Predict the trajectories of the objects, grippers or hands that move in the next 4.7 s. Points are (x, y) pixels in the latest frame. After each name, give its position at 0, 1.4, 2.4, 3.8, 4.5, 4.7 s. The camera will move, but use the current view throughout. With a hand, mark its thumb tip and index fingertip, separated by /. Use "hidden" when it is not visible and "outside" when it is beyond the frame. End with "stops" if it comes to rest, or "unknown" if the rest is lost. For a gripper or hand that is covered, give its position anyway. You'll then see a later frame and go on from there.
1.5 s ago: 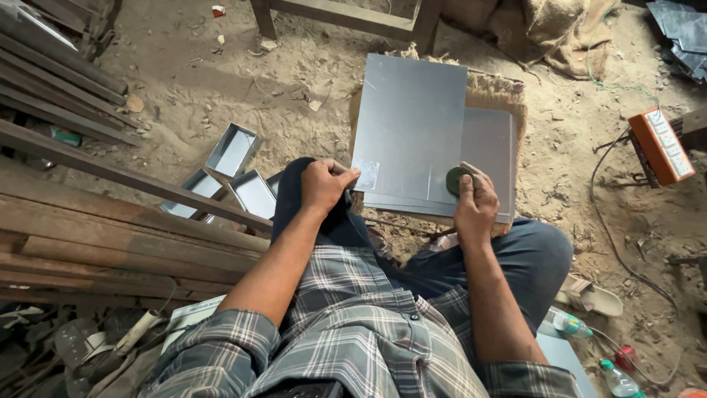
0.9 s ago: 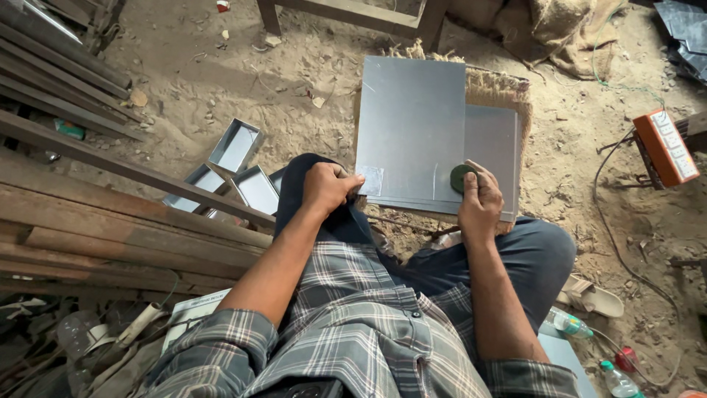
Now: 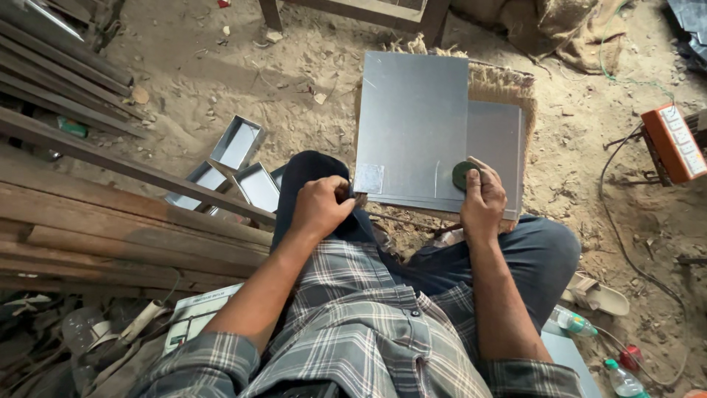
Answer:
dark green disc: (466, 177) (465, 175) (465, 174) (433, 188) (386, 205) (378, 207)
left hand: (353, 198)/(348, 188) (357, 192)/(350, 197) (357, 191)/(350, 197) (353, 172)/(350, 174) (356, 178)/(352, 179) (357, 179)/(352, 180)
right hand: (473, 170)/(466, 166) (473, 169)/(466, 166) (472, 168)/(463, 168) (435, 182)/(434, 179) (388, 200)/(382, 186) (380, 202)/(378, 197)

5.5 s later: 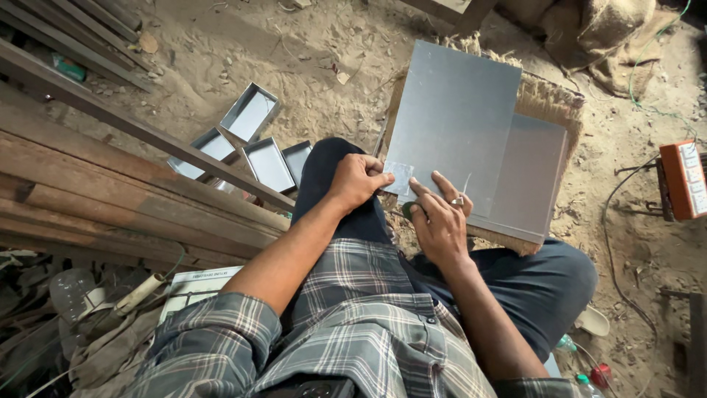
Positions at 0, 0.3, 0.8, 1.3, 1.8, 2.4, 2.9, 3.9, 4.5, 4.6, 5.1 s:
left hand: (394, 176)/(383, 179) (393, 176)/(380, 180) (395, 175)/(379, 180) (395, 175)/(383, 177) (396, 176)/(380, 180) (380, 190)/(378, 162) (384, 187)/(383, 165) (383, 191)/(382, 161) (393, 191)/(398, 156) stops
right hand: (416, 207)/(412, 182) (415, 209)/(411, 194) (414, 209)/(411, 191) (416, 211)/(412, 195) (416, 211)/(412, 195) (425, 207)/(425, 204) stops

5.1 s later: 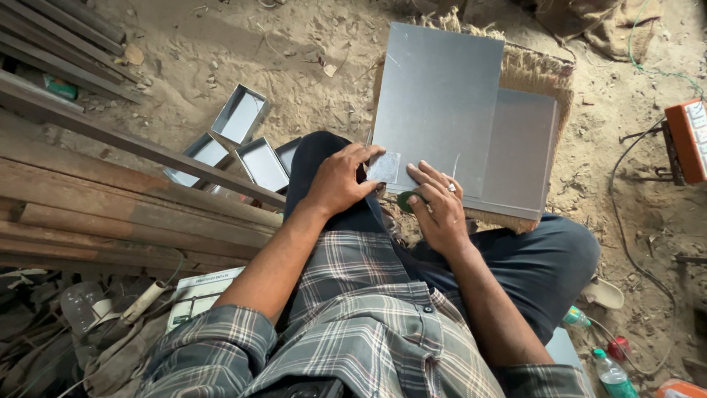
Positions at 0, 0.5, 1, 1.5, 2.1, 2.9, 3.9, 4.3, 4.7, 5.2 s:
dark green disc: (408, 202) (408, 202) (408, 203) (417, 195) (407, 157) (418, 161) (409, 174) (408, 177) (406, 188) (413, 156)
left hand: (378, 183)/(381, 148) (381, 186)/(378, 138) (363, 142)/(369, 145) (383, 162)/(373, 165) (383, 163)/(379, 162) (384, 160)/(383, 157) (387, 162)/(382, 163) (388, 160)/(383, 161) (387, 160)/(383, 160) (387, 165)/(380, 166)
right hand: (412, 197)/(411, 194) (412, 197)/(411, 194) (412, 199)/(411, 195) (423, 189)/(415, 179) (405, 147)/(412, 159) (414, 152)/(416, 163) (405, 161)/(412, 173) (402, 165)/(412, 176) (402, 181)/(403, 193) (408, 148)/(409, 162)

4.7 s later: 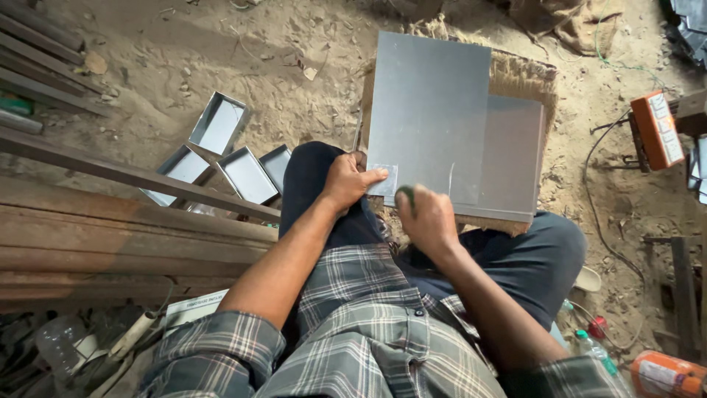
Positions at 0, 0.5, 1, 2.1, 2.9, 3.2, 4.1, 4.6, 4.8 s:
dark green disc: (405, 198) (412, 167) (414, 171) (393, 159) (371, 160) (368, 162) (405, 165) (372, 162) (426, 165)
right hand: (401, 192)/(403, 203) (406, 160)/(408, 172) (406, 164)/(411, 180) (387, 160)/(391, 155) (369, 164)/(373, 162) (368, 164)/(372, 159) (400, 169)/(407, 166) (371, 166)/(377, 162) (423, 169)/(430, 165)

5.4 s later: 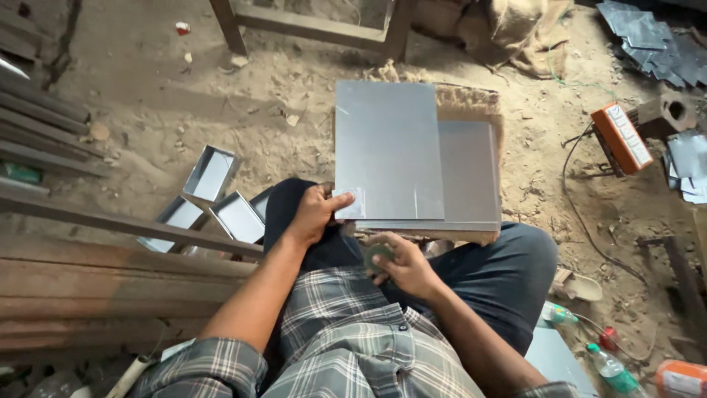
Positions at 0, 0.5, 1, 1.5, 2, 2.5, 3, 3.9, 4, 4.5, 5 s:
large grey metal sheet: (388, 150) (412, 164) (427, 172) (408, 183) (407, 168) (401, 162) stops
small square metal template: (350, 205) (377, 216) (359, 206) (333, 185) (336, 195) (336, 195) (331, 188) (348, 203) stops
dark green disc: (379, 256) (415, 241) (445, 247) (457, 227) (468, 207) (428, 194) stops
left hand: (352, 195)/(354, 195) (378, 208)/(381, 220) (356, 202)/(362, 204) (320, 175)/(326, 176) (332, 190)/(337, 200) (341, 199)/(334, 197) (329, 190)/(327, 184) (337, 202)/(332, 199) (337, 201)/(332, 197) stops
right hand: (374, 259)/(367, 246) (427, 220)/(409, 219) (448, 218)/(439, 228) (461, 197)/(465, 215) (478, 183)/(466, 189) (429, 197)/(437, 182) (427, 196)/(435, 184) stops

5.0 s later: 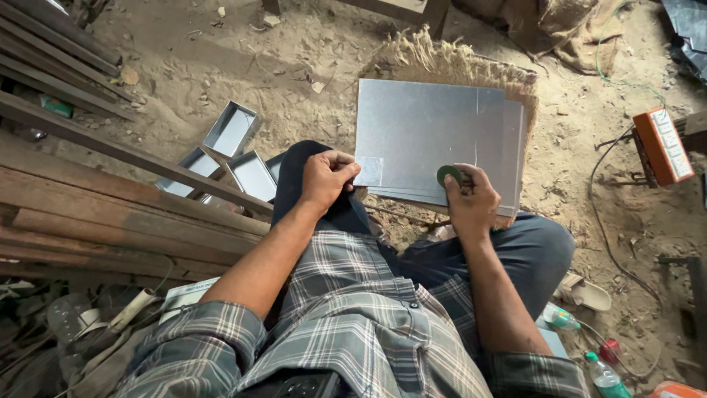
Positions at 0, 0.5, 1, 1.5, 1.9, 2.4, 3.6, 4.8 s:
left hand: (358, 165)/(356, 165) (362, 186)/(353, 152) (357, 182)/(361, 153) (360, 184)/(362, 153) (361, 184)/(362, 152) (326, 162)/(325, 141) (360, 183)/(356, 174) (361, 184)/(353, 179)

